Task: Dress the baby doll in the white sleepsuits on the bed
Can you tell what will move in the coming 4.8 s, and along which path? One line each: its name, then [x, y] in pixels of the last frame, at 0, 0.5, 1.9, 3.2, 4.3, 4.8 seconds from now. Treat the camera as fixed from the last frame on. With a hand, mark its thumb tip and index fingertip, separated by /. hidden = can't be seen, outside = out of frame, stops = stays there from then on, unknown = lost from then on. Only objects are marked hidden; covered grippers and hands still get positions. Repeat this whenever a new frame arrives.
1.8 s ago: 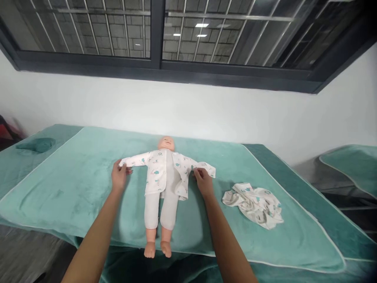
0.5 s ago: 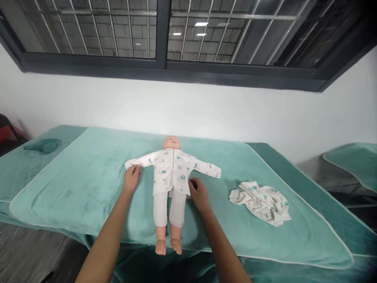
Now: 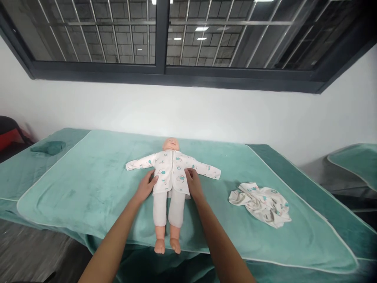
baby doll: [171, 181] [173, 172] [178, 169] stops
white printed baby shirt: [167, 169] [173, 160] [178, 159] stops
white printed baby pants: [262, 204] [262, 204] [241, 192] [162, 198] [173, 209] [169, 210]
left hand: [157, 176]/[156, 171] [162, 166]/[160, 162] [177, 215]/[176, 199] [160, 178]/[156, 182] [178, 196]/[178, 191] [171, 184]/[177, 186]
right hand: [187, 170]/[186, 170] [189, 166]/[187, 161] [254, 204]/[252, 197] [164, 192]/[162, 173] [176, 176]/[178, 175] [180, 191]/[174, 191]

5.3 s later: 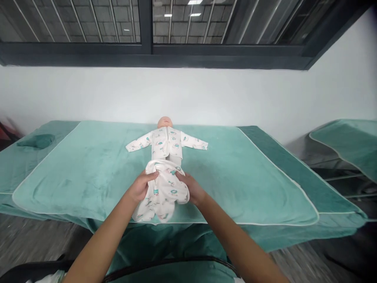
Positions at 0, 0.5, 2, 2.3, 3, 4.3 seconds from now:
white printed baby pants: [162, 190] [169, 196] [171, 178] [170, 171] [166, 172] [160, 174]
left hand: [160, 173]/[165, 169] [176, 183]/[178, 175] [175, 176]/[180, 165] [167, 158]/[175, 149] [170, 154]/[171, 155] [162, 151]/[163, 156]
right hand: [175, 172]/[168, 174] [184, 183]/[183, 182] [187, 159]/[184, 160] unknown

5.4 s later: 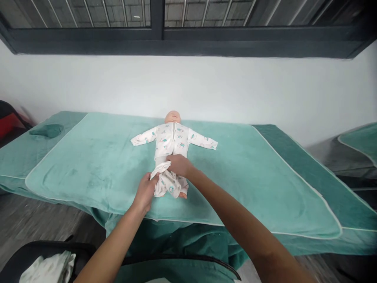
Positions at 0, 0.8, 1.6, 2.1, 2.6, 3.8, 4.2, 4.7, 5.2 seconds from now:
white printed baby shirt: [168, 138] [168, 138] [168, 138] [168, 138] [168, 138] [168, 138] [168, 138] [170, 134] [151, 141]
white printed baby pants: [168, 182] [167, 193] [167, 183] [164, 174] [164, 172] [165, 171] stops
left hand: [162, 171]/[158, 178] [155, 188]/[154, 188] [156, 168]/[153, 175] [160, 149]/[157, 153] [150, 153]/[149, 155] [150, 166]/[148, 167] [148, 157]/[147, 156] [163, 152]/[167, 147] [140, 150]/[139, 148]
right hand: [167, 166]/[168, 166] [164, 182]/[166, 172] [168, 173]/[170, 170] [166, 166]/[164, 166] [166, 160]/[165, 160] [168, 163]/[168, 160] [173, 163]/[174, 160] [175, 153]/[176, 152] [214, 159]/[215, 159]

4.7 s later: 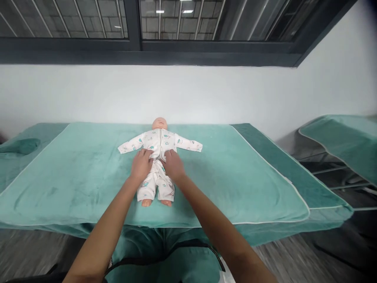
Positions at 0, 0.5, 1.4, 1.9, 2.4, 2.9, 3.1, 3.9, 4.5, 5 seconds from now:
white printed baby shirt: [155, 141] [137, 149] [137, 146] stops
white printed baby pants: [156, 180] [156, 180] [156, 182] [157, 184] [158, 186] [159, 185] [159, 185] [159, 176] [160, 178] [163, 175]
left hand: [150, 159]/[154, 154] [128, 159]/[126, 158] [142, 170]/[141, 174] [144, 172]/[146, 176] [145, 180]/[148, 179] [146, 180]/[149, 178] [148, 182]/[148, 181] [144, 160]/[145, 158] [145, 168]/[146, 164] [150, 170]/[145, 170]
right hand: [162, 159]/[163, 158] [199, 161]/[201, 161] [179, 174]/[175, 173] [169, 172]/[171, 173] [173, 176]/[175, 177] [175, 169]/[176, 170] [176, 167]/[177, 169] [176, 157]/[174, 150] [174, 153]/[176, 153] [175, 153]/[176, 152]

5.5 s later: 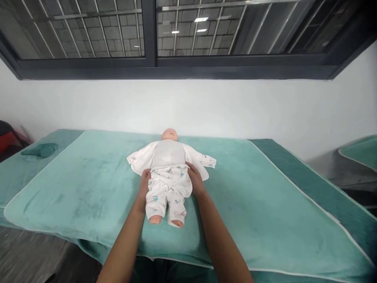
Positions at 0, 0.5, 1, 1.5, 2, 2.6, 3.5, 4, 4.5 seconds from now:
white printed baby pants: [168, 189] [175, 191] [175, 190] [168, 190] [170, 191] [170, 189] [171, 187] [171, 185] [174, 185]
left hand: [155, 172]/[152, 174] [166, 185]/[165, 173] [156, 177]/[157, 173] [153, 159]/[152, 161] [156, 160]/[155, 162] [156, 159]/[157, 159] [157, 155]/[157, 160] [157, 164]/[159, 160] [160, 159]/[165, 159]
right hand: [186, 167]/[184, 163] [187, 166]/[186, 169] [188, 168]/[189, 166] [185, 168]/[186, 165] [188, 166]/[186, 163] [185, 160]/[184, 159] [183, 156]/[184, 161] [184, 165]/[182, 161] [185, 154]/[183, 157]

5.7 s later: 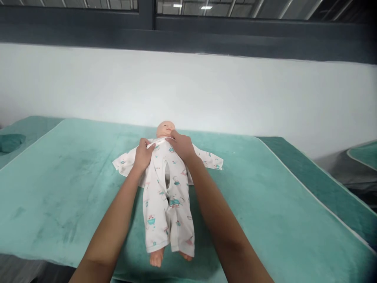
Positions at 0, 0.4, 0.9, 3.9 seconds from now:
left hand: [153, 145]/[149, 146] [148, 145]/[151, 145] [152, 148]/[152, 150] [157, 156]/[157, 151]
right hand: [168, 140]/[171, 142] [182, 148]/[182, 147] [183, 153]/[179, 148] [178, 157]/[175, 156]

